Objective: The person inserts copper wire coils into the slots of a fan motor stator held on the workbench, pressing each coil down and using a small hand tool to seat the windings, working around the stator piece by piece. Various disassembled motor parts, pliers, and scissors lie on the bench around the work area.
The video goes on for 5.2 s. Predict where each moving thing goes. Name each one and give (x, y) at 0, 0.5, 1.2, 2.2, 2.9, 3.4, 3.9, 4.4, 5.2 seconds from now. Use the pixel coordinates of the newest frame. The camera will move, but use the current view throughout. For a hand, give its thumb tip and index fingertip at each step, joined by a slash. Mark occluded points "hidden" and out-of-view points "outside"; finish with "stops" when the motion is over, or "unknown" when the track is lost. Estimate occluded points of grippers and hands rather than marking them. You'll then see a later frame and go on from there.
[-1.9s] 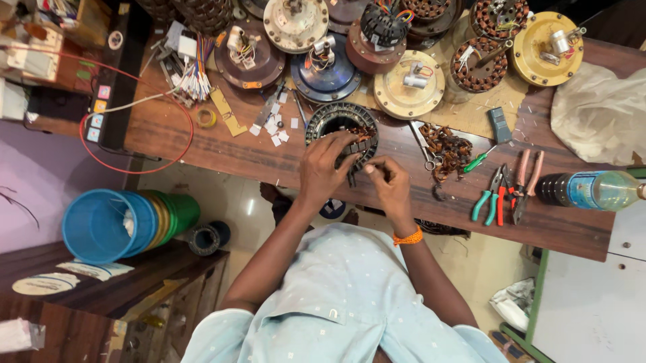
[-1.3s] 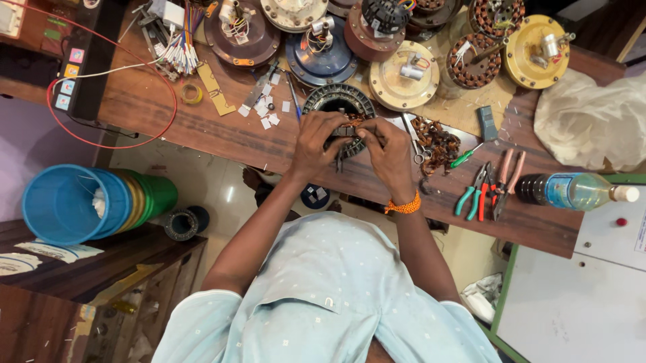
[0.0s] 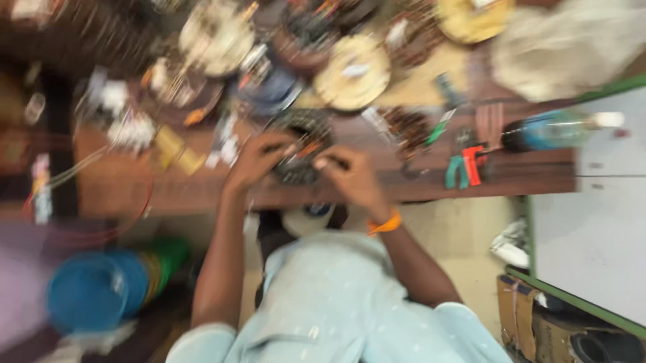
fan stator with copper windings and shaft: (301, 156) (310, 158) (312, 156) (308, 155) (311, 155) (314, 161) stops
left hand: (292, 151)/(295, 146) (299, 156)/(303, 151) (315, 166)/(307, 148) (318, 154)/(306, 136) (301, 153)/(305, 143) (325, 170)/(315, 150) (326, 164)/(314, 148) (312, 155)/(316, 149) (308, 162)/(311, 154)
right hand: (319, 164)/(320, 162) (310, 183)/(308, 183) (338, 160)/(337, 159) (318, 128)/(320, 124) (310, 174)/(314, 175) (337, 162)/(340, 161) (324, 139)/(326, 135) (320, 154)/(323, 150) (316, 175)/(320, 174)

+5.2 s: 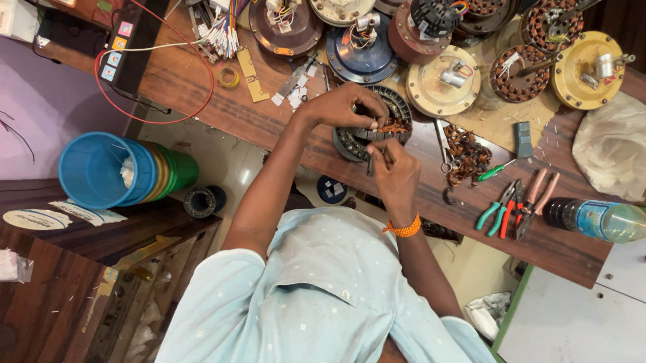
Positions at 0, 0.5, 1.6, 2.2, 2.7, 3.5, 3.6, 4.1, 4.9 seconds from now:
left hand: (374, 131)/(380, 125) (376, 151)/(379, 125) (391, 127)/(395, 121) (376, 130)/(382, 123) (384, 151)/(389, 126) (395, 128)/(394, 114) (394, 127)/(396, 118) (374, 132)/(381, 125) (385, 151)/(386, 127)
right hand: (374, 147)/(377, 148) (380, 152)/(382, 150) (397, 124)/(404, 121) (374, 149)/(376, 150) (391, 152)/(394, 153) (398, 114)/(403, 109) (397, 112)/(406, 110) (373, 156)/(374, 154) (400, 127)/(402, 125)

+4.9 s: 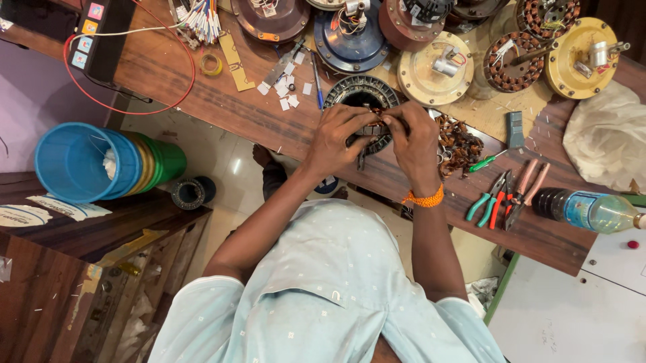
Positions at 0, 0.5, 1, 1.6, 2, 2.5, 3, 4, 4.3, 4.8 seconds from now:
left hand: (373, 140)/(374, 115) (375, 120)/(378, 113) (363, 125)/(368, 115) (375, 138)/(373, 117) (384, 118)/(379, 101) (361, 118)/(366, 111) (381, 135)/(373, 111) (370, 119)/(372, 114) (363, 123)/(365, 116) (374, 138)/(370, 116)
right hand: (388, 116)/(390, 113) (385, 115)/(391, 113) (364, 143)/(365, 148) (392, 128)/(393, 127) (387, 104)/(394, 100) (369, 138)/(370, 139) (399, 137)/(398, 137) (381, 127)/(386, 126) (366, 144)/(368, 145) (388, 143)/(387, 143)

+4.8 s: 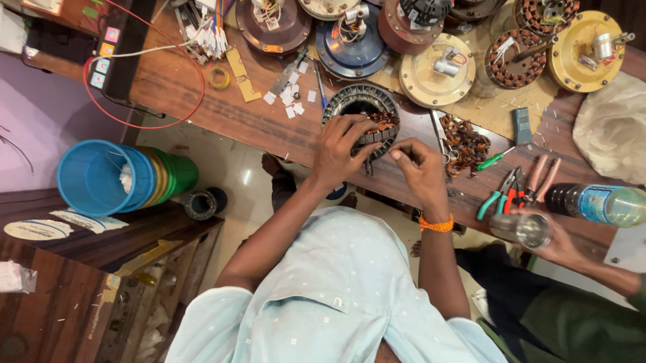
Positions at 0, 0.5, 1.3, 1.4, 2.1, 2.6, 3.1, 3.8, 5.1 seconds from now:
left hand: (378, 145)/(373, 124) (375, 142)/(372, 122) (362, 133)/(368, 126) (364, 133)/(369, 126) (375, 148)/(377, 125) (387, 127)/(384, 105) (367, 130)/(372, 122) (384, 148)/(374, 126) (366, 132)/(371, 121)
right hand: (392, 150)/(392, 149) (380, 115)/(387, 110) (372, 150)/(373, 151) (374, 152)/(375, 153) (396, 140)/(398, 138) (391, 106)/(398, 103) (373, 150)/(375, 148) (399, 145)/(400, 143) (367, 157)/(366, 161)

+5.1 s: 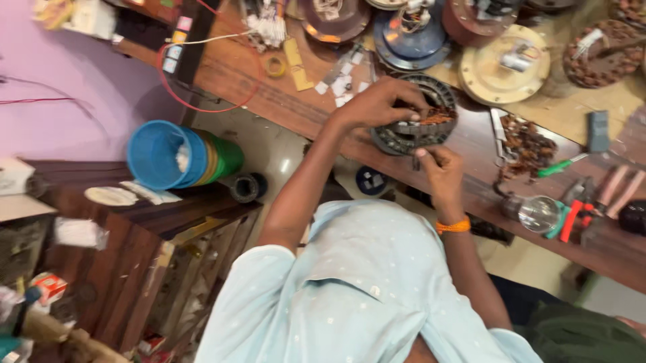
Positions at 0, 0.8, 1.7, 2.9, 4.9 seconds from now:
fan stator with copper windings and shaft: (422, 126) (423, 128) (420, 126) (436, 128) (436, 106)
steel tumbler: (533, 212) (533, 212) (533, 212) (533, 212) outside
left hand: (417, 120)/(423, 110) (423, 137)/(426, 114) (417, 117)/(423, 110) (418, 144)/(425, 126) unknown
right hand: (415, 148)/(413, 152) (444, 118)/(446, 116) (430, 125)/(435, 120) (523, 237)/(558, 239) outside

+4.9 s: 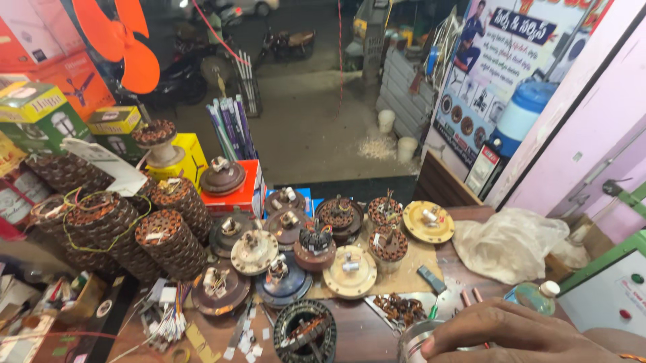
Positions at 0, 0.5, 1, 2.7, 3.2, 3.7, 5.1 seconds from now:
steel tumbler: (426, 345) (437, 314) (492, 335) (417, 321) (419, 309) (482, 338) (468, 337)
right hand: outside/(437, 362) outside/(461, 329) (475, 313)/(446, 285) outside/(451, 343) (485, 343)/(438, 300) (551, 335)/(505, 278) outside/(508, 357)

